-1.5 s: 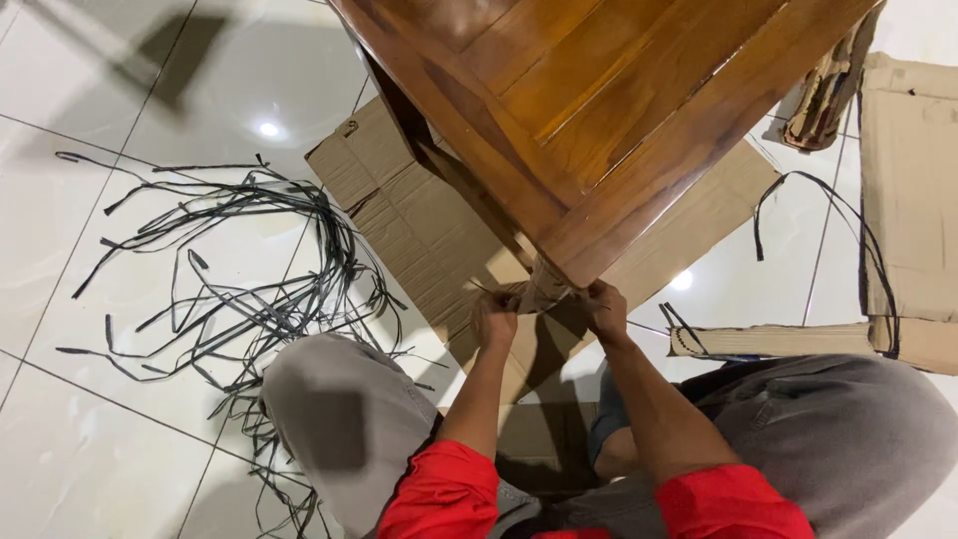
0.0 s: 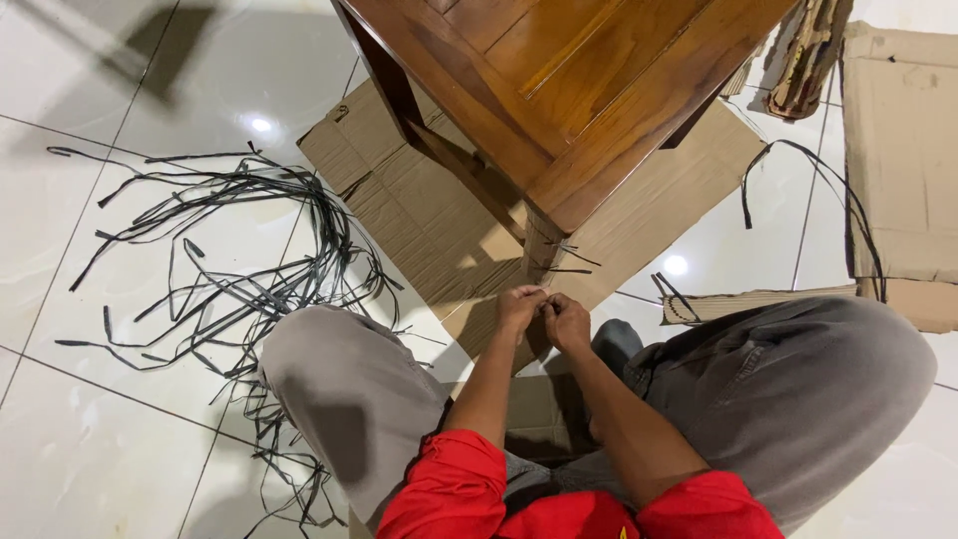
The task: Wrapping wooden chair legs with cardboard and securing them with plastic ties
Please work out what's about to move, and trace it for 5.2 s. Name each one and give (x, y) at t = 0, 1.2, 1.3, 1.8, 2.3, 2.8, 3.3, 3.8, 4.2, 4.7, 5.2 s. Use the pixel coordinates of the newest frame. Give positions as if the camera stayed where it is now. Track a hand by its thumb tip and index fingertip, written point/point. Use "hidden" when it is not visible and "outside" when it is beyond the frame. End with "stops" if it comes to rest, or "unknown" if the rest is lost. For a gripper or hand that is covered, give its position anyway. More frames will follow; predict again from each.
left hand: (546, 294)/(543, 291) (529, 301)/(532, 291) (530, 300)/(531, 290) (529, 285)/(529, 298) (523, 282)/(527, 290) (531, 292)/(530, 287) (532, 294)/(531, 290) (534, 297)/(536, 285) (525, 288)/(527, 285) (510, 284)/(510, 297) (512, 286)/(512, 299)
right hand: (546, 307)/(544, 306) (547, 288)/(550, 287) (548, 294)/(547, 289) (542, 295)/(540, 290) (545, 289)/(548, 289) (544, 294)/(547, 290) (545, 292)/(546, 289) (541, 292)/(544, 290) (550, 289)/(552, 283) (548, 284)/(553, 277) (570, 274)/(576, 273)

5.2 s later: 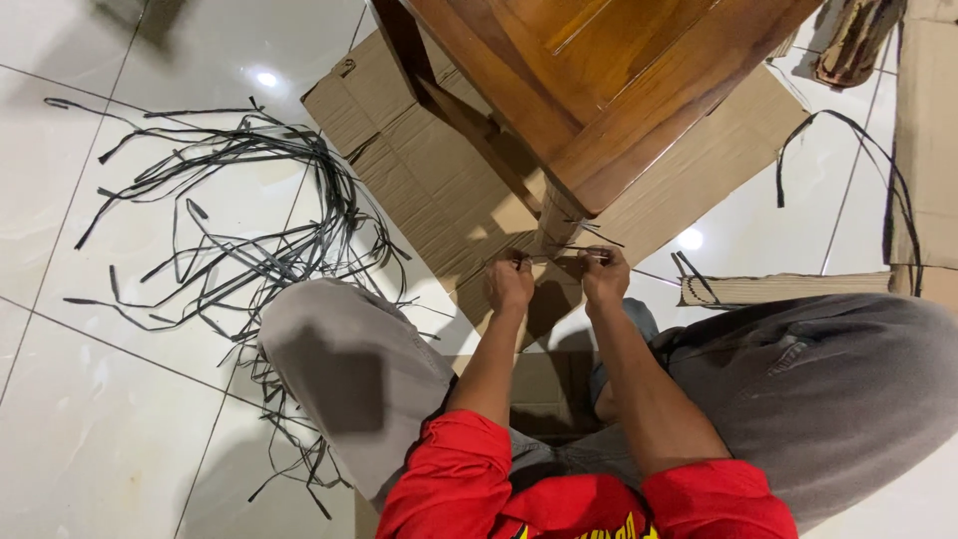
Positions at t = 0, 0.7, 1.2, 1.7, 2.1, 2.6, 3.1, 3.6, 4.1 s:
left hand: (520, 262)/(520, 275) (542, 278)/(559, 278) (532, 264)/(540, 265) (551, 264)/(551, 256) (560, 266)/(553, 262) (549, 268)/(549, 266) (549, 274)/(549, 272) (542, 272)/(545, 262) (543, 263)/(544, 259)
right hand: (581, 249)/(587, 248) (584, 247)/(593, 245) (588, 249)/(595, 244) (581, 261)/(581, 255) (563, 270)/(562, 268) (562, 260)/(566, 258) (553, 256)/(562, 257) (556, 262)/(553, 257) (556, 262)/(553, 259)

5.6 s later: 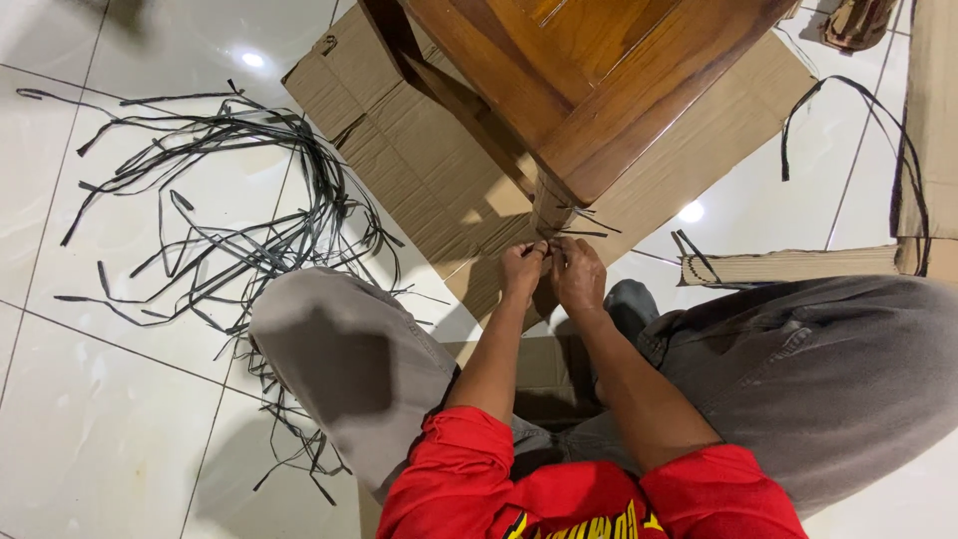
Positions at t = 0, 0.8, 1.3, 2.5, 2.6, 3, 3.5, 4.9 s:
right hand: (557, 251)/(555, 248) (557, 252)/(557, 248) (553, 251)/(558, 248) (555, 257)/(558, 255) (555, 257)/(557, 256) (553, 259)/(554, 258) (552, 261)/(552, 261) (546, 272)/(549, 270)

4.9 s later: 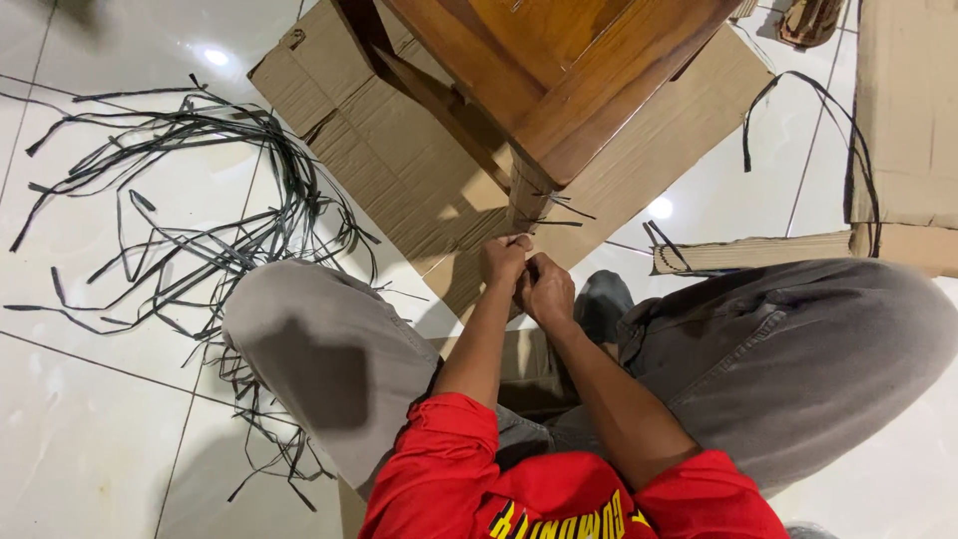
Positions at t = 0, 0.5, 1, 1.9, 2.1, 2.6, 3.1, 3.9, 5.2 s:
wooden chair: (554, 37) (554, 37) (554, 37) (544, 0) outside outside outside outside outside
large flat cardboard sheet: (406, 174) (406, 174) (406, 174) (406, 174) (445, 180) (463, 174) (471, 180) (490, 211) (585, 89)
left hand: (527, 241)/(527, 245) (525, 241)/(522, 243) (409, 110)/(404, 104) outside outside outside outside (280, 53)/(266, 48) (685, 216)/(686, 213)
right hand: (526, 273)/(529, 272) (529, 271)/(531, 267) (643, 152)/(658, 127) (614, 62)/(708, 7) (629, 50)/outside (673, 8)/outside (710, 12)/outside outside (783, 151)/(791, 139)

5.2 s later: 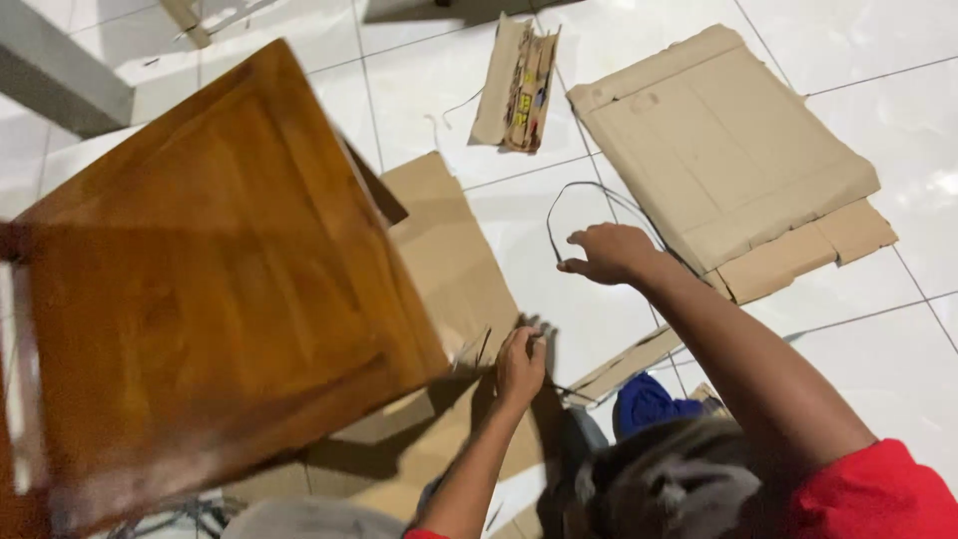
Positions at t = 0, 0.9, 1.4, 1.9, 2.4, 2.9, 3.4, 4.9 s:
bundle of folded cardboard strips: (516, 85) (516, 85) (528, 86) (518, 159) (534, 236) (524, 235) stops
long black plastic tie: (599, 186) (599, 186) (599, 186) (599, 186) (599, 186) (599, 186) (630, 246) (695, 367)
left hand: (539, 340)/(541, 334) (543, 334)/(516, 303) (542, 331)/(514, 300) (533, 329)/(504, 300) (524, 322)/(503, 299) (515, 335)/(503, 300) (513, 330)/(501, 297) (569, 351)/(568, 362)
right hand: (566, 265)/(572, 244) (500, 151)/(513, 131) (512, 144)/(526, 134) (541, 264)/(556, 244) (559, 367)/(564, 357) (640, 253)/(652, 238) (650, 284)/(651, 284) (820, 340)/(812, 349)

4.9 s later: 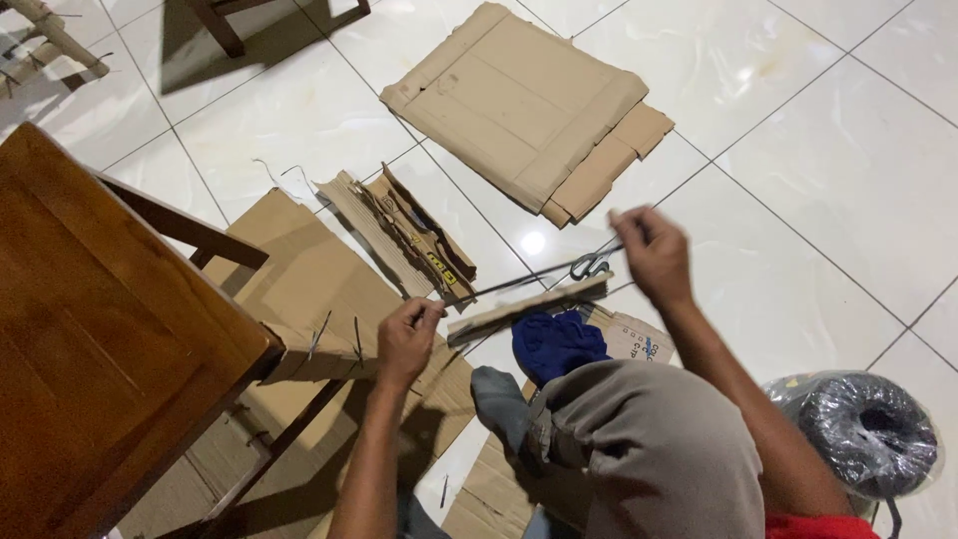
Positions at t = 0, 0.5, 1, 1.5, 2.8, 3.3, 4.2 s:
long black plastic tie: (531, 275) (528, 285) (484, 273) (479, 238) (488, 242) (452, 291) (423, 310)
left hand: (442, 307)/(446, 318) (471, 305)/(466, 317) (442, 291)/(442, 310) (373, 328)/(373, 346) (376, 302)/(374, 273) (385, 363)/(394, 331) outside
right hand: (612, 221)/(612, 231) (572, 244)/(568, 226) (512, 274)/(516, 279) (557, 256)/(555, 237) (537, 229)/(553, 237) (463, 318)/(468, 299) (339, 467)/(341, 438)

